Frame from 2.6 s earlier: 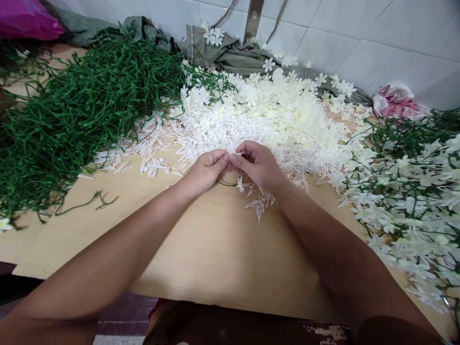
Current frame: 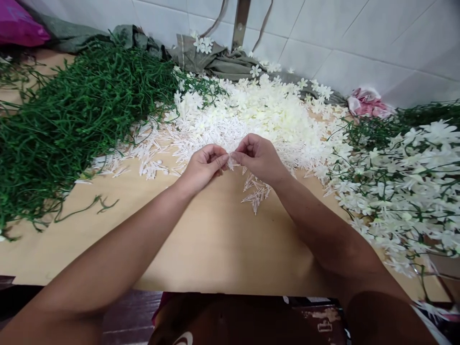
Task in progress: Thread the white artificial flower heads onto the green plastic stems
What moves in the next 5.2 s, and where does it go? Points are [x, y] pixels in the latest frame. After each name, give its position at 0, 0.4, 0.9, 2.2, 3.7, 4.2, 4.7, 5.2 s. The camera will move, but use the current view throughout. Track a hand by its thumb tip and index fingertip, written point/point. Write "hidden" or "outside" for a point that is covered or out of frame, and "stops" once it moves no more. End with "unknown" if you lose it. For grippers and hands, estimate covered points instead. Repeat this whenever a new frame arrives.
white artificial flower head: [231, 158] [227, 155] [229, 154] [236, 157] [233, 160] [230, 161] [236, 149] [230, 159]
green plastic stem: hidden hidden hidden hidden hidden hidden [233, 135] [216, 150]
left hand: [235, 157]/[226, 158] [230, 151]/[220, 154] [229, 155]/[222, 158] [233, 159]/[229, 154] [188, 126]/[186, 122] [142, 68]/[147, 74] [229, 146]/[227, 147] [228, 132]/[224, 143]
right hand: [228, 156]/[240, 154] [240, 165]/[235, 169] [236, 155]/[238, 157] [234, 156]/[242, 155] [233, 157]/[238, 161] [229, 159]/[235, 162] [234, 154]/[239, 155] [229, 158]/[235, 161]

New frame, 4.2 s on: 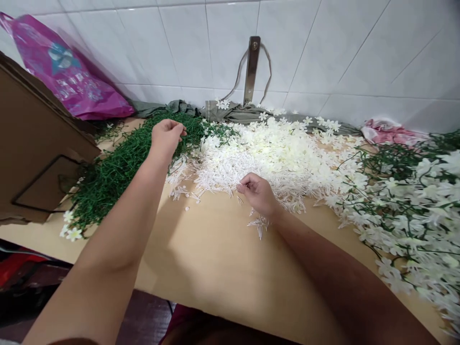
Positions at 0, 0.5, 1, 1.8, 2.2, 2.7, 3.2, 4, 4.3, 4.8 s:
white artificial flower head: [236, 188] [240, 178] [236, 186] [245, 181] [246, 184] [241, 186] [240, 188] [240, 186] [243, 183] [244, 182]
green plastic stem: hidden [238, 168] [224, 179] [222, 205] [221, 205] [224, 206] [224, 208] [223, 208] [227, 203] [227, 203]
left hand: [180, 129]/[183, 131] [234, 176]/[233, 177] [232, 166]/[230, 174] [242, 181]/[238, 192] [241, 184]/[238, 194] [245, 179]/[234, 192] [247, 184]/[234, 194] [247, 185]/[234, 196] [244, 178]/[238, 192] [242, 180]/[236, 193]
right hand: [235, 186]/[241, 188] [238, 182]/[243, 183] [236, 186]/[241, 188] [240, 180]/[246, 183] [244, 183]/[249, 186] [236, 186]/[244, 188] [236, 192]/[243, 192] [235, 190]/[244, 191] [240, 180]/[244, 188] [241, 181]/[245, 185]

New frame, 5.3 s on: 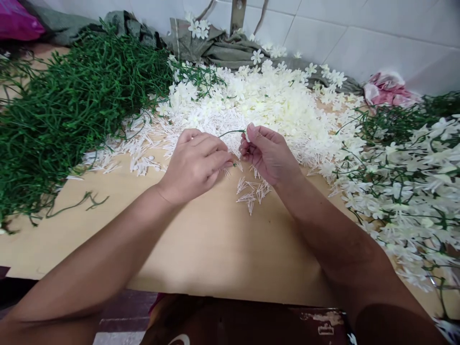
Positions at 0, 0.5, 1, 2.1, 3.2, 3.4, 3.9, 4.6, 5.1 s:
white artificial flower head: [249, 132] [214, 203] [214, 206] [216, 201] [227, 185] stops
green plastic stem: [224, 135] [194, 181] [199, 186] [202, 182] [208, 177] [208, 178] [207, 175] stops
white artificial flower head: hidden hidden hidden [218, 96] [238, 126] [238, 126] [228, 131] [223, 137] [220, 139]
left hand: [231, 162]/[232, 163] [221, 144]/[210, 152] [230, 158]/[218, 163] [226, 150]/[224, 150] [223, 145]/[214, 149] [223, 145]/[214, 149] [217, 146]/[206, 147] [222, 145]/[212, 148] [222, 146]/[212, 146]
right hand: [247, 118]/[246, 140] [232, 170]/[223, 172] [238, 168]/[234, 172] [216, 95]/[217, 100] [240, 125]/[237, 130] [239, 123]/[241, 127] [228, 128]/[241, 127] [225, 139]/[224, 140] [223, 143]/[226, 145]

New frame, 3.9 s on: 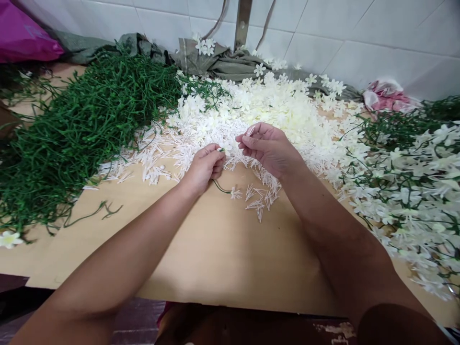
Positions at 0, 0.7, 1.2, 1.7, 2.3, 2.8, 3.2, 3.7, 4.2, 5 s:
white artificial flower head: [236, 193] [236, 193] [236, 192] [235, 191] [238, 188] [234, 193] [227, 193] stops
white artificial flower head: [238, 141] [232, 146] [229, 148] [231, 152] [232, 150] [232, 151] [229, 155] stops
left hand: [227, 155]/[217, 156] [231, 154]/[222, 157] [232, 155]/[222, 155] [233, 157]/[225, 157] [230, 151]/[226, 160] [233, 148]/[228, 163] [230, 152]/[225, 166] [226, 154]/[224, 166] [227, 152]/[226, 165] [233, 153]/[222, 166]
right hand: [238, 138]/[250, 137] [234, 148]/[234, 149] [233, 152]/[235, 154] [233, 153]/[236, 157] [234, 151]/[234, 151] [234, 151]/[237, 152] [231, 156]/[234, 158] [226, 160]/[231, 157] [222, 155]/[230, 157] [225, 159]/[235, 155]

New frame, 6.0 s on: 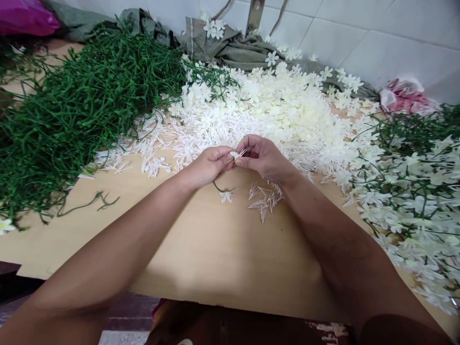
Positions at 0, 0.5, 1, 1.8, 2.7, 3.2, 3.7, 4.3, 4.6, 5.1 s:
white artificial flower head: [226, 196] [227, 196] [234, 196] [236, 185] [229, 178] [239, 180] hidden hidden hidden hidden
green plastic stem: [216, 184] [216, 184] [219, 182] [219, 180] [223, 168] [233, 156] hidden hidden hidden hidden
white artificial flower head: [235, 155] [234, 155] [239, 150] [239, 147] [235, 147] [259, 144] hidden hidden hidden hidden
white artificial flower head: hidden hidden hidden hidden hidden hidden hidden [231, 110] [240, 141] [238, 148]
left hand: [246, 155]/[228, 168] [237, 156]/[228, 168] [244, 148]/[235, 164] [239, 147]/[234, 160] [236, 149]/[226, 160] [240, 144]/[234, 160] [239, 148]/[238, 166] [239, 149]/[237, 164] [240, 144]/[237, 147] [242, 148]/[231, 148]
right hand: [232, 164]/[240, 153] [229, 163]/[243, 158] [236, 151]/[244, 151] [234, 147]/[242, 149] [231, 152]/[242, 151] [245, 146]/[261, 148] [415, 106]/[405, 104] [232, 110]/[229, 113] [238, 142]/[245, 138] [242, 146]/[248, 144]

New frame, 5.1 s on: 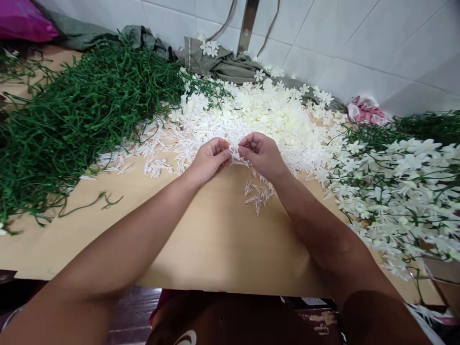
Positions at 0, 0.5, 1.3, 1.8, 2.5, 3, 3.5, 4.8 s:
white artificial flower head: [234, 149] [236, 153] [239, 156] [237, 157] [239, 157] [239, 157] [241, 157] [253, 150]
left hand: [238, 149]/[228, 150] [233, 151]/[229, 152] [235, 156]/[231, 156] [237, 157]/[234, 159] [238, 157]/[237, 154] [241, 156]/[234, 152] [211, 112]/[217, 107] [222, 57]/[215, 59]
right hand: [238, 149]/[243, 147] [248, 162]/[243, 163] [246, 155]/[243, 160] [242, 157]/[241, 162] [245, 156]/[243, 163] [240, 160]/[242, 157] [240, 161]/[244, 162] [252, 153]/[256, 154]

